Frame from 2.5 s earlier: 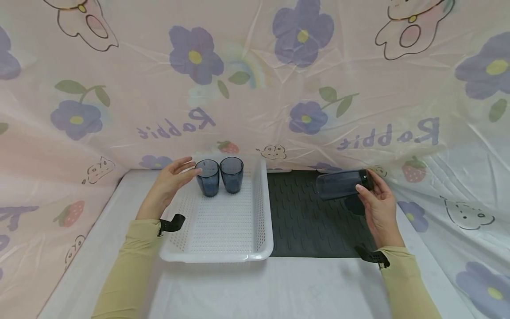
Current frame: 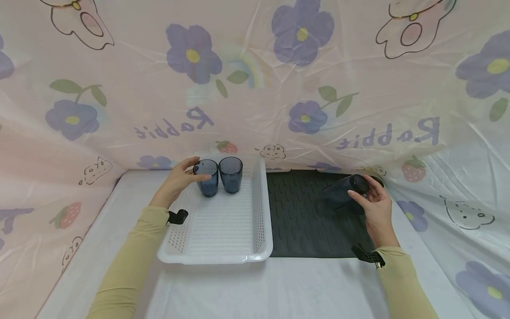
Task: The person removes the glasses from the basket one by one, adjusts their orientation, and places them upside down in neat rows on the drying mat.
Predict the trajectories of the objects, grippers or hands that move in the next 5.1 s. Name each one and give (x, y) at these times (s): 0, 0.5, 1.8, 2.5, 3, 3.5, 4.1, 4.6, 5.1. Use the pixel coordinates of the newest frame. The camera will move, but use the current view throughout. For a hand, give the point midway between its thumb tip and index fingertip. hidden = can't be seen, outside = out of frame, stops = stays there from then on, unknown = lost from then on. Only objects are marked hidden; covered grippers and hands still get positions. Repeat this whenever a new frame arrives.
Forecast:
left hand: (205, 167) (205, 167) (206, 169) (207, 172) (208, 171) (207, 173) (203, 176) (199, 173) (195, 169)

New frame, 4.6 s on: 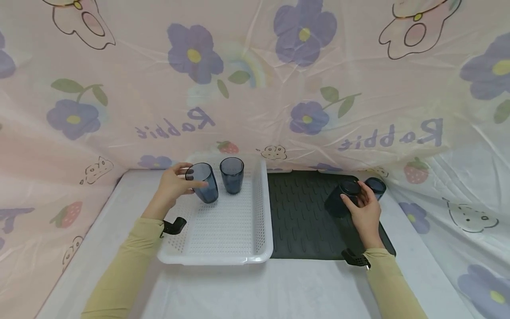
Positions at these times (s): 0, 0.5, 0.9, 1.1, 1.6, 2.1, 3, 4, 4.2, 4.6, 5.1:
blue translucent glass: (202, 183) (201, 177) (203, 176) (203, 176) (206, 175) (216, 174) (235, 173) (249, 168) (252, 168) (257, 169) (265, 168)
left hand: (200, 174) (195, 169) (194, 169) (193, 169) (192, 169) (200, 168) (218, 166) (232, 161) (236, 161) (240, 161) (249, 161)

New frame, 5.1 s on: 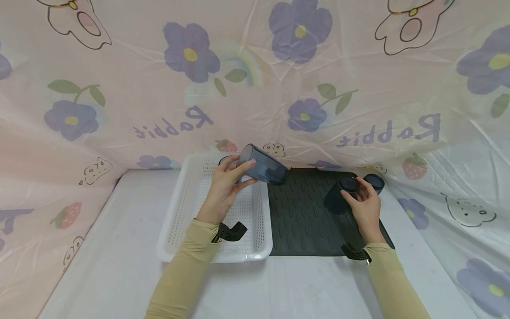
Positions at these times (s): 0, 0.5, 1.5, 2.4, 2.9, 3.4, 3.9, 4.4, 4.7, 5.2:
blue translucent glass: (263, 166) (269, 167) (273, 169) (277, 171) (277, 173) (277, 173) (278, 174) (281, 172) stops
left hand: (247, 159) (253, 159) (257, 162) (261, 163) stops
right hand: (354, 185) (355, 184) (351, 174) (315, 182) (307, 180) (299, 181) (297, 180) (300, 178) (302, 176) (304, 174)

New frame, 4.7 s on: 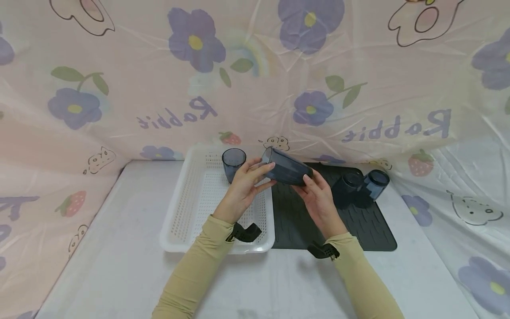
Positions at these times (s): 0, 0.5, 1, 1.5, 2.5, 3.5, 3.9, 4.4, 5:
blue translucent glass: (286, 167) (287, 167) (289, 167) (295, 167) (310, 170) (317, 174) (319, 174) (324, 175) (324, 176)
left hand: (268, 161) (266, 160) (268, 161) (252, 158) (221, 156) (214, 156) (214, 157) (214, 156) (217, 153)
right hand: (307, 171) (309, 169) (311, 169) (320, 168) (334, 169) (341, 170) (344, 170) (349, 170) (351, 170)

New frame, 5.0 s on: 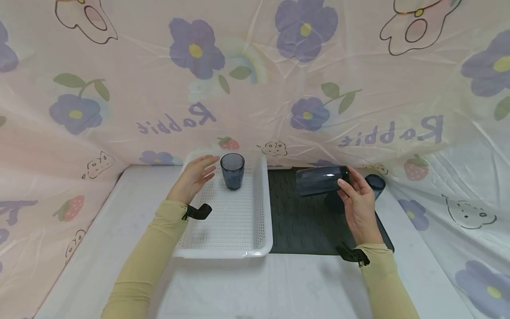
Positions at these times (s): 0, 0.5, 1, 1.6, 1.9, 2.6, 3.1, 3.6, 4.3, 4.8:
blue translucent glass: (321, 180) (319, 182) (318, 183) (320, 184) (321, 185) (319, 188) (319, 190) (316, 192) stops
left hand: (215, 157) (220, 155) (225, 155) (233, 156) (235, 159) (235, 162) stops
right hand: (347, 173) (344, 175) (343, 175) (341, 176) (339, 176) (335, 177) (332, 179) (327, 183) stops

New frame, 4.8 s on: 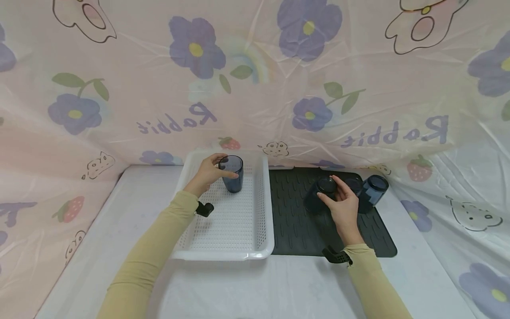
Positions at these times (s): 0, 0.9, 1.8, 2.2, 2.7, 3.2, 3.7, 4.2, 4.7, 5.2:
blue translucent glass: (232, 174) (229, 175) (229, 184) (228, 180) (226, 180) (226, 177) (231, 178) (237, 176) (243, 173) (250, 168)
left hand: (234, 164) (229, 165) (222, 173) (217, 171) (213, 172) (209, 171) (214, 173) (223, 175) (229, 173) (236, 166)
right hand: (329, 185) (332, 185) (334, 183) (334, 183) (334, 183) (334, 182) (334, 181) (336, 180) (337, 179) (336, 174)

